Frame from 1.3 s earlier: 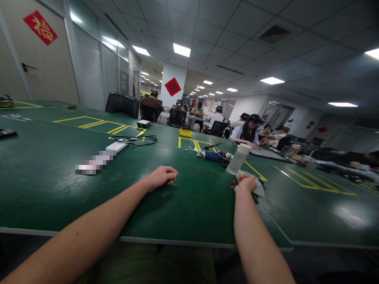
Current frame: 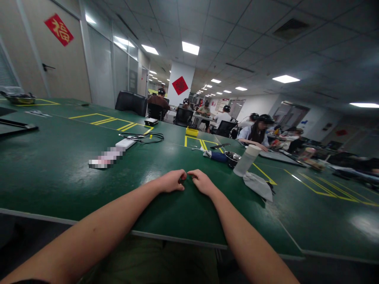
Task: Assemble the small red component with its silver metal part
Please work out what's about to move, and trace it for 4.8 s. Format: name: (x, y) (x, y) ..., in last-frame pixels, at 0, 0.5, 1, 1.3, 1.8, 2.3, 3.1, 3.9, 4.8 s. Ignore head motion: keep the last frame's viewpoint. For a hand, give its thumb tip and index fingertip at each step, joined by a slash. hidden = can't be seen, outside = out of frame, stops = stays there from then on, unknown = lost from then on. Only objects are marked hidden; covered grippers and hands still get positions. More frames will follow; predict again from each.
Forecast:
left hand: (183, 189)/(187, 180) (178, 183)/(181, 181) (178, 178)/(183, 176) (182, 177)/(185, 174) (183, 178)/(185, 175) (184, 178)/(186, 175) (183, 178)/(185, 175) (183, 180)/(186, 176) (181, 182)/(184, 177)
right hand: (193, 179)/(186, 174) (185, 183)/(183, 181) (186, 180)/(183, 178) stops

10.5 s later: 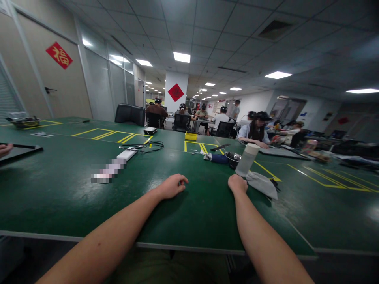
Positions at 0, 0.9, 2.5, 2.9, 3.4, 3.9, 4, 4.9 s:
small red component with silver metal part: hidden hidden hidden (200, 185) (188, 186) stops
right hand: (232, 178)/(231, 180) (232, 180)/(228, 178) (230, 171)/(226, 173) (197, 172)/(194, 174) (192, 190)/(187, 187) (191, 190)/(191, 189) (191, 189)/(191, 187) (191, 184)/(189, 183)

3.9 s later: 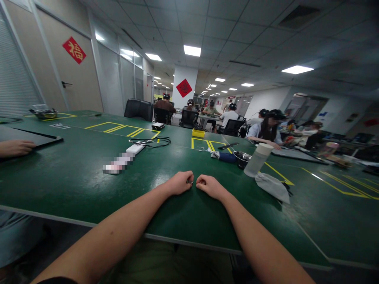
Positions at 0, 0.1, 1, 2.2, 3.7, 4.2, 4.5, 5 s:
right hand: (198, 187)/(197, 186) (198, 186)/(197, 184) (198, 181)/(196, 180) (197, 181)/(196, 180) (198, 182)/(197, 179) (198, 184)/(196, 180) (197, 184)/(196, 181) (198, 178)/(199, 177)

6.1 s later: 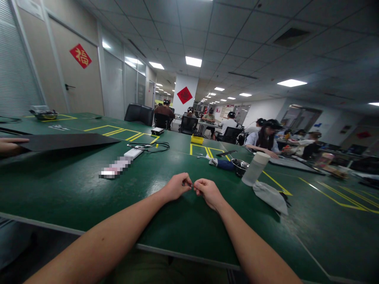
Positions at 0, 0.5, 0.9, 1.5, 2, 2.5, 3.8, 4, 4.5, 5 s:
left hand: (190, 188)/(191, 186) (192, 188)/(193, 185) (194, 188)/(194, 186) (192, 188)/(198, 182) (192, 186)/(194, 182) (191, 186)/(195, 185) (190, 186)/(194, 183) (189, 185)/(194, 184) (190, 188)/(192, 189) (190, 185)/(191, 183)
right hand: (195, 184)/(195, 186) (198, 182)/(198, 187) (200, 182)/(199, 187) (196, 186)/(193, 183) (195, 186)/(194, 183) (194, 189)/(194, 184) stops

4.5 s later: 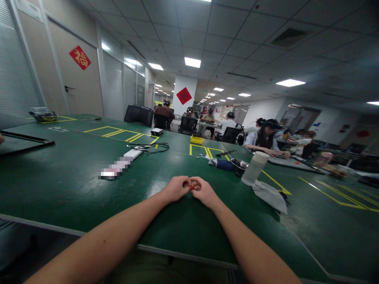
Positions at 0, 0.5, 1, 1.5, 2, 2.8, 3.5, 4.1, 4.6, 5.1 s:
right hand: (192, 193)/(189, 181) (193, 190)/(191, 185) (194, 187)/(194, 187) (194, 188)/(193, 185) (196, 190)/(194, 184) (194, 187)/(194, 185) (196, 184)/(196, 183) unknown

